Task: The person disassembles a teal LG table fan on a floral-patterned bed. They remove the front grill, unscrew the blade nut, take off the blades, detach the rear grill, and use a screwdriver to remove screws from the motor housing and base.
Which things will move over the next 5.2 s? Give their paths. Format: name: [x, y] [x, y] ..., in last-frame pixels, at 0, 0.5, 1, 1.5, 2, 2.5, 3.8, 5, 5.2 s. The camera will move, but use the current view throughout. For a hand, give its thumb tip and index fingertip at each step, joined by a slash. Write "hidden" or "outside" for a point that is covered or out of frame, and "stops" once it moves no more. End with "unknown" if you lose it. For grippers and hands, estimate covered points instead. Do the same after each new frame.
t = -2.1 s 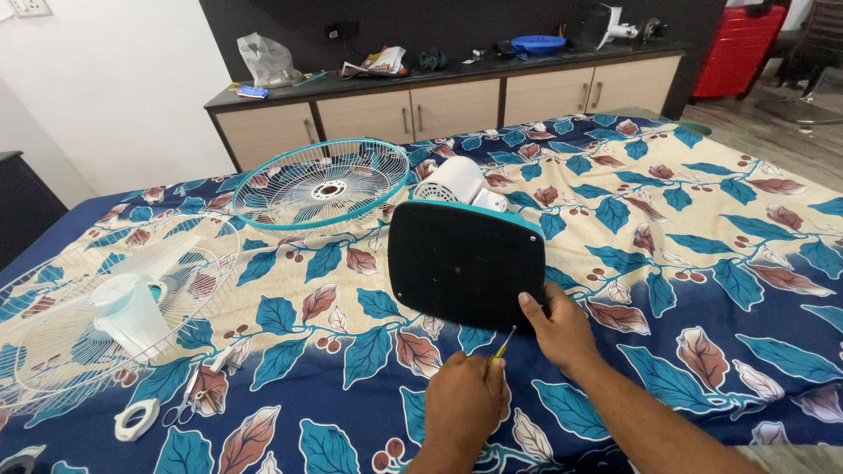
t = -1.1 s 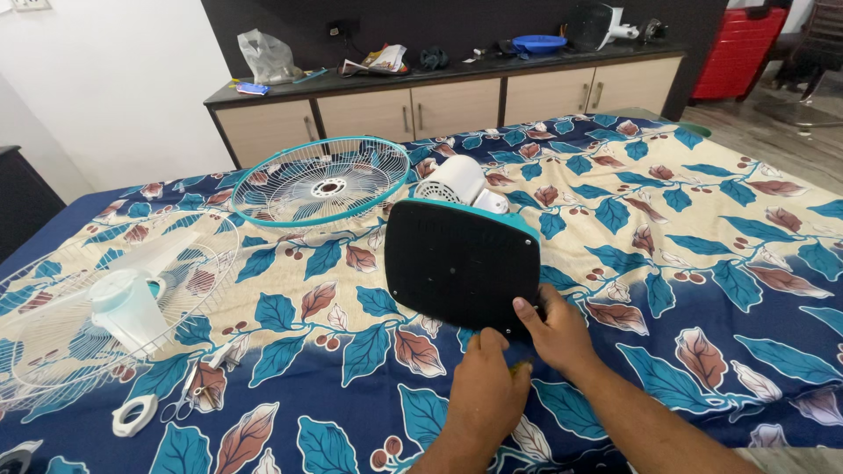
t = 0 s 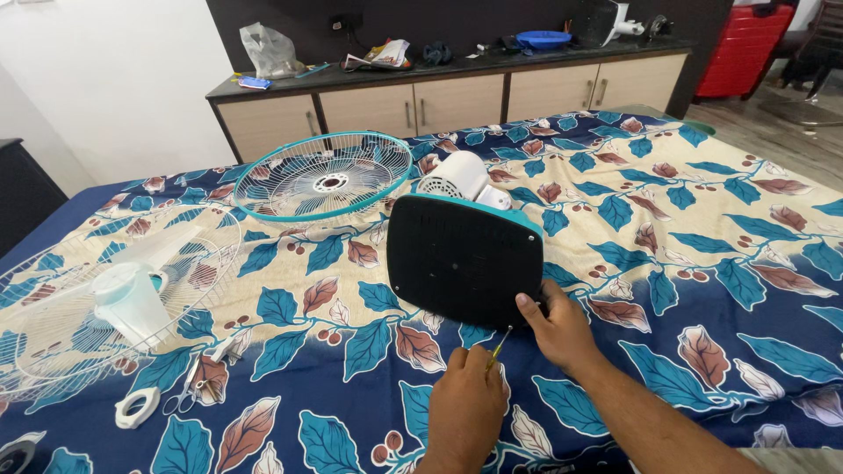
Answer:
yellow-handled screwdriver: [494, 355] [501, 345] [501, 348] [510, 370] [517, 368] [526, 361] [520, 363] stops
left hand: [498, 366]/[487, 370] [502, 346]/[493, 350] [505, 348]/[496, 360] [503, 345]/[504, 345] [509, 344]/[506, 346] [538, 407]/[535, 375] [536, 403]/[523, 382] [544, 409]/[517, 392] [544, 405]/[508, 389]
right hand: [518, 294]/[527, 294] [522, 291]/[529, 292] [522, 291]/[530, 297] [522, 302]/[548, 282] [514, 334]/[503, 351] [517, 330]/[514, 343] [525, 344]/[512, 348] [526, 347]/[506, 345] [516, 335]/[511, 348]

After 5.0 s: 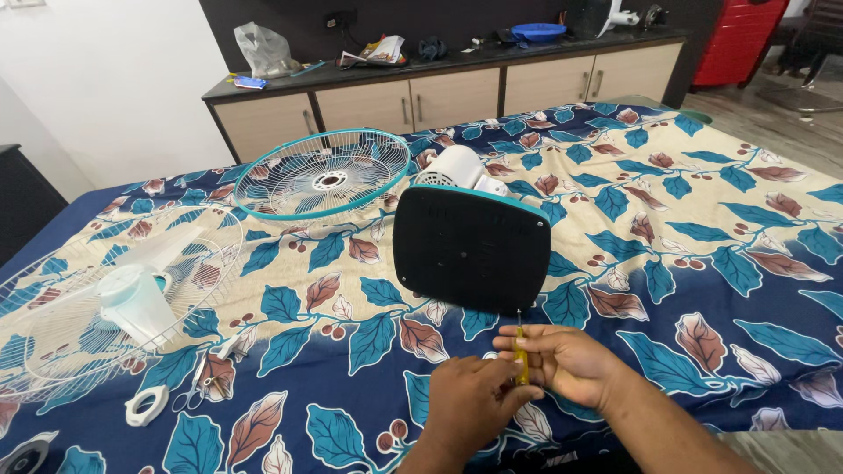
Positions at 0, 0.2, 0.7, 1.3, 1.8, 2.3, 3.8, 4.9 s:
yellow-handled screwdriver: [520, 353] [520, 355] [579, 309] [555, 297] [554, 293] stops
left hand: [542, 395]/[515, 379] [541, 391]/[507, 377] [519, 359]/[503, 349] [519, 311]/[507, 313] [520, 309]/[508, 318] stops
right hand: [524, 335]/[504, 335] [515, 325]/[509, 337] [567, 270]/[568, 275] [526, 286]/[527, 276] stops

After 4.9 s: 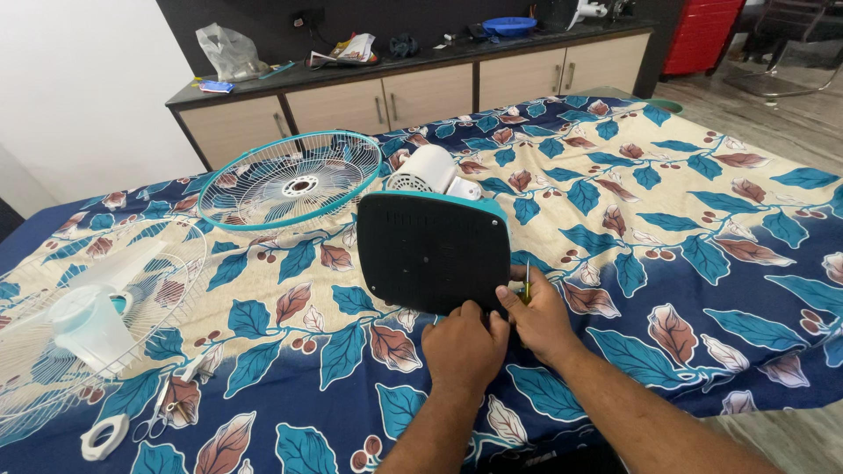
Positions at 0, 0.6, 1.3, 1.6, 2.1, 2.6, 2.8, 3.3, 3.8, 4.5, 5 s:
table fan body with black and teal base: [433, 244] [433, 243] [428, 252] [428, 252] [428, 252] [428, 252] [428, 252] [428, 252] [428, 252] [453, 249] [457, 246]
yellow-handled screwdriver: [527, 291] [526, 291] [380, 388] [296, 444] [214, 461] [226, 457] [244, 454] [367, 371] [351, 328] [368, 342] [368, 337]
left hand: [491, 316]/[479, 327] [489, 315]/[480, 329] [366, 333]/[365, 335] [174, 410]/[170, 409] [146, 461]/[141, 456] [141, 462]/[127, 454] [141, 462]/[113, 450] [361, 405]/[346, 360] [356, 341]/[347, 328] [372, 350]/[360, 348] [372, 345]/[359, 345]
right hand: [498, 287]/[500, 277] [496, 289]/[501, 277] [403, 358]/[420, 354] [303, 455]/[316, 436] [216, 469]/[223, 455] [224, 471]/[226, 450] [246, 464]/[249, 441] [344, 321]/[346, 344] [438, 299]/[474, 272] [490, 284]/[533, 251] [491, 280]/[534, 255]

